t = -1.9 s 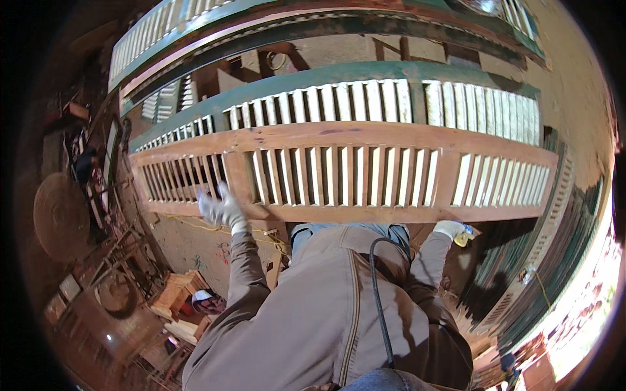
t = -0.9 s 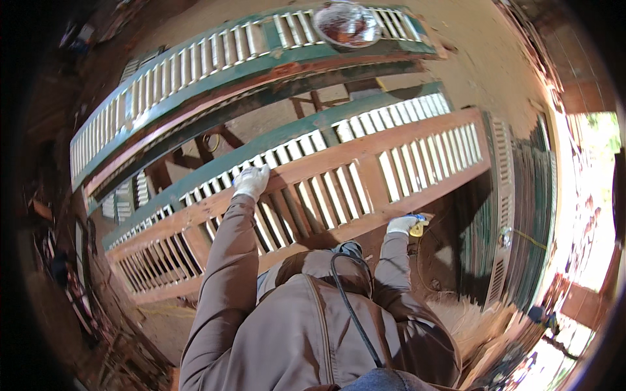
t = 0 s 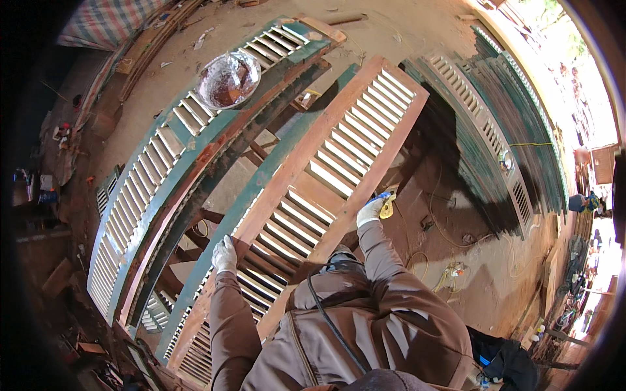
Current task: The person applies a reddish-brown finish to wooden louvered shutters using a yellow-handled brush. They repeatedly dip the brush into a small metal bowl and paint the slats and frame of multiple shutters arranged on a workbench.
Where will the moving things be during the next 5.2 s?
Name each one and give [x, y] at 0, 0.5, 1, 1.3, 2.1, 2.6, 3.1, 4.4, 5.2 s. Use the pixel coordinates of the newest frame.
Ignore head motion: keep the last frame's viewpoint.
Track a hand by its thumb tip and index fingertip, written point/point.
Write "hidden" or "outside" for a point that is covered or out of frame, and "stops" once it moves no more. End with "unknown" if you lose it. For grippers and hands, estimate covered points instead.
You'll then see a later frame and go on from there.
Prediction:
metal bowl of reddish-brown paste: [229, 80] [229, 80] [229, 80] [229, 80] [261, 82] [344, 95] [347, 123] [300, 156] [298, 156]
yellow-handled putty knife: [388, 202] [420, 221] [426, 231] [444, 210] [421, 109] [359, 142] [397, 114] [400, 72] [389, 72]
bare brown wooden louvered shutter: [278, 239] [280, 242] [283, 230] [276, 252] stops
left hand: [228, 234]/[228, 239] [230, 228]/[228, 230] [229, 225]/[227, 228] [230, 213]/[218, 212] [256, 111]/[244, 107] [346, 132]/[304, 119] [340, 154]/[312, 144] [294, 197]/[295, 196] [292, 198]/[293, 195]
right hand: [389, 195]/[389, 189] [418, 213]/[413, 206] [417, 226]/[419, 220] [435, 204]/[443, 191] [408, 110]/[405, 102] [361, 135]/[356, 131] [389, 121]/[383, 120] [397, 71]/[391, 63] [391, 70]/[385, 63]

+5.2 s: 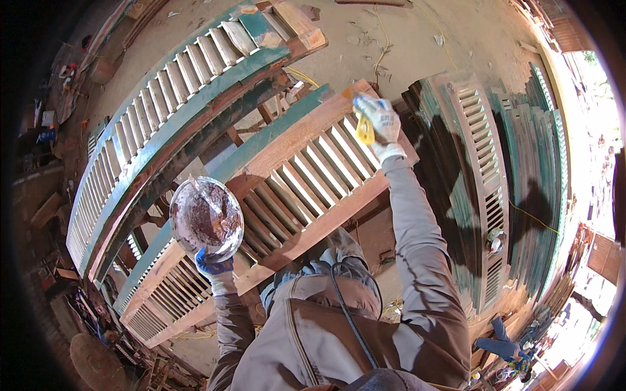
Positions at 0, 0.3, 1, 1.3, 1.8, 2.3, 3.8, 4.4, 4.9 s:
metal bowl of reddish-brown paste: [206, 219] [206, 221] [204, 222] [204, 219] [202, 220] [201, 220] [190, 303] [192, 301] [189, 296]
yellow-handled putty knife: [361, 117] [418, 139] [363, 143] [371, 134] [409, 203] [408, 197] [306, 269] [270, 282] [279, 280]
left hand: [203, 250]/[205, 246] [202, 252]/[203, 243] [199, 252]/[199, 239] [199, 251]/[198, 240] [196, 249]/[198, 236] [195, 250]/[197, 237] [205, 315]/[203, 299] [209, 311]/[209, 300] [209, 306]/[209, 297]
right hand: [366, 114]/[360, 101] [409, 131]/[411, 123] [366, 135]/[359, 124] [373, 126]/[367, 114] [406, 188]/[410, 175] [403, 182]/[403, 169] [301, 262]/[286, 255] [267, 274]/[255, 267] [274, 274]/[262, 262]

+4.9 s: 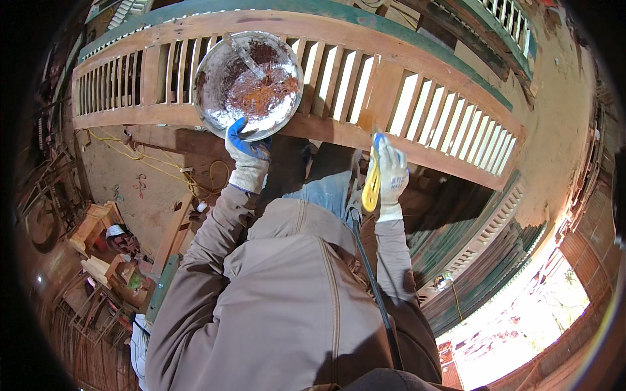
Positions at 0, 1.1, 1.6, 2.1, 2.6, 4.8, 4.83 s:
metal bowl of reddish-brown paste: [248, 86] [250, 83] [250, 84] [248, 86] [250, 90] [260, 59] [261, 64]
yellow-handled putty knife: [374, 168] [356, 171] [361, 181] [393, 132] [361, 91] hidden hidden
left hand: [239, 121]/[246, 111] [239, 116]/[247, 108] [238, 119]/[246, 109] [239, 121]/[246, 114] [240, 126]/[247, 116] [240, 79]/[246, 76] [238, 80]/[243, 76]
right hand: [374, 157]/[378, 138] [357, 166]/[356, 152] [364, 167]/[361, 151] [387, 121]/[393, 102] [375, 89]/[380, 74] [247, 113]/[236, 109] [243, 119]/[232, 116]

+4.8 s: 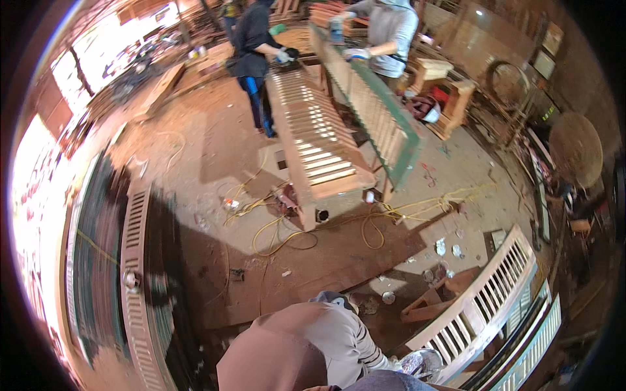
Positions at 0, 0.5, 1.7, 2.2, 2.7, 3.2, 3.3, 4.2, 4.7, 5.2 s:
metal bowl of reddish-brown paste: [421, 366] [411, 365] [397, 362] stops
left hand: [426, 351]/[424, 352] [419, 349]/[417, 348] [381, 351]/[384, 352] [379, 347]/[383, 347] [381, 350]/[382, 352] [379, 348]/[380, 350] [378, 347]/[380, 349] [384, 351]/[384, 353] stops
right hand: [409, 336]/[414, 330] [383, 317]/[386, 309] outside outside outside outside outside outside outside outside

